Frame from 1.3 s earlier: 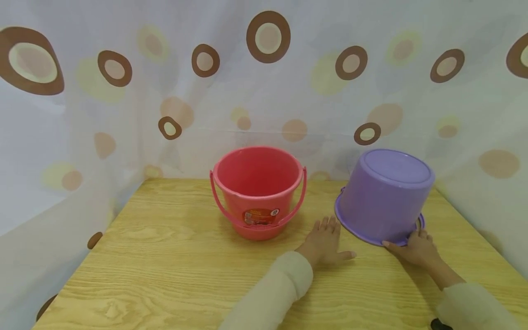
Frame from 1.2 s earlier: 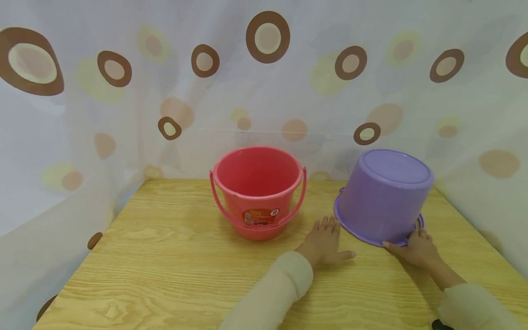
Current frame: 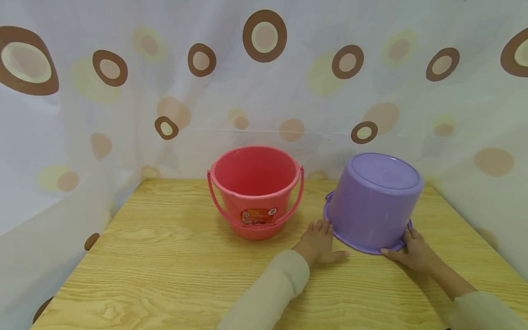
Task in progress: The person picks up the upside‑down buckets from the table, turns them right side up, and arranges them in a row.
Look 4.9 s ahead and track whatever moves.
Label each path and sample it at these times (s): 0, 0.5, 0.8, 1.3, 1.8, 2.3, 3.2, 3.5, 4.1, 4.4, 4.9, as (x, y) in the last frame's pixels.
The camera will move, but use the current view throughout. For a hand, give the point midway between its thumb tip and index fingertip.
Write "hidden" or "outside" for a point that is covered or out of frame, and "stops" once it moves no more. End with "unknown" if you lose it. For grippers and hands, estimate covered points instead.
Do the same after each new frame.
right hand: (394, 233) (394, 232) (390, 245) (389, 248) (392, 250) (396, 251) (397, 250) (396, 248) (395, 247) (403, 243) (398, 236)

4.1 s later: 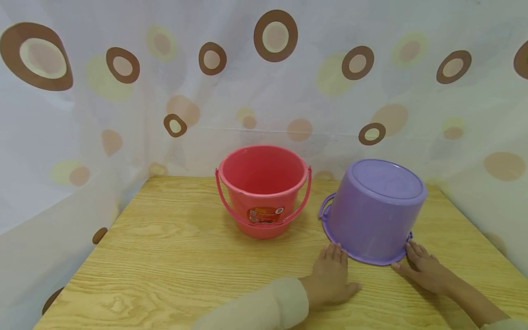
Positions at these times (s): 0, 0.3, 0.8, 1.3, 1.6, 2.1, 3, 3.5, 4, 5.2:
purple plastic bucket: (375, 212) (375, 212) (375, 212) (375, 212) (375, 211) (375, 212) (376, 213) (377, 211) (376, 209) (376, 195)
left hand: (356, 262) (344, 242) (336, 225) (335, 226) (334, 227) (339, 228) (339, 229) (341, 229) (341, 227) (343, 214)
right hand: (402, 249) (410, 245) (405, 238) (400, 237) (399, 238) (398, 240) (398, 244) (401, 245) (404, 246) (410, 229)

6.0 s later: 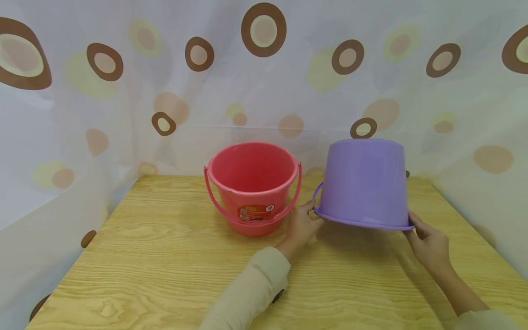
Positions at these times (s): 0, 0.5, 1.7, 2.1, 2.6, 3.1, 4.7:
purple plastic bucket: (365, 185) (368, 181) (377, 185) (381, 197) (386, 201) (386, 205) (377, 209)
left hand: (325, 205) (325, 202) (331, 190) (334, 185) (336, 178) (337, 177) (340, 174)
right hand: (406, 218) (411, 217) (429, 200) (435, 191) (439, 186) (439, 183) (422, 175)

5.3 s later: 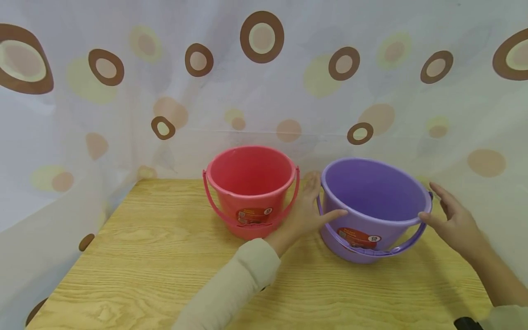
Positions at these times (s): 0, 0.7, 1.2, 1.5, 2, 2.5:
purple plastic bucket: (374, 212) (373, 209) (368, 201) (366, 197) (364, 194) (364, 191)
right hand: (425, 195) (419, 198) (418, 190) (415, 186) (411, 182) (411, 181)

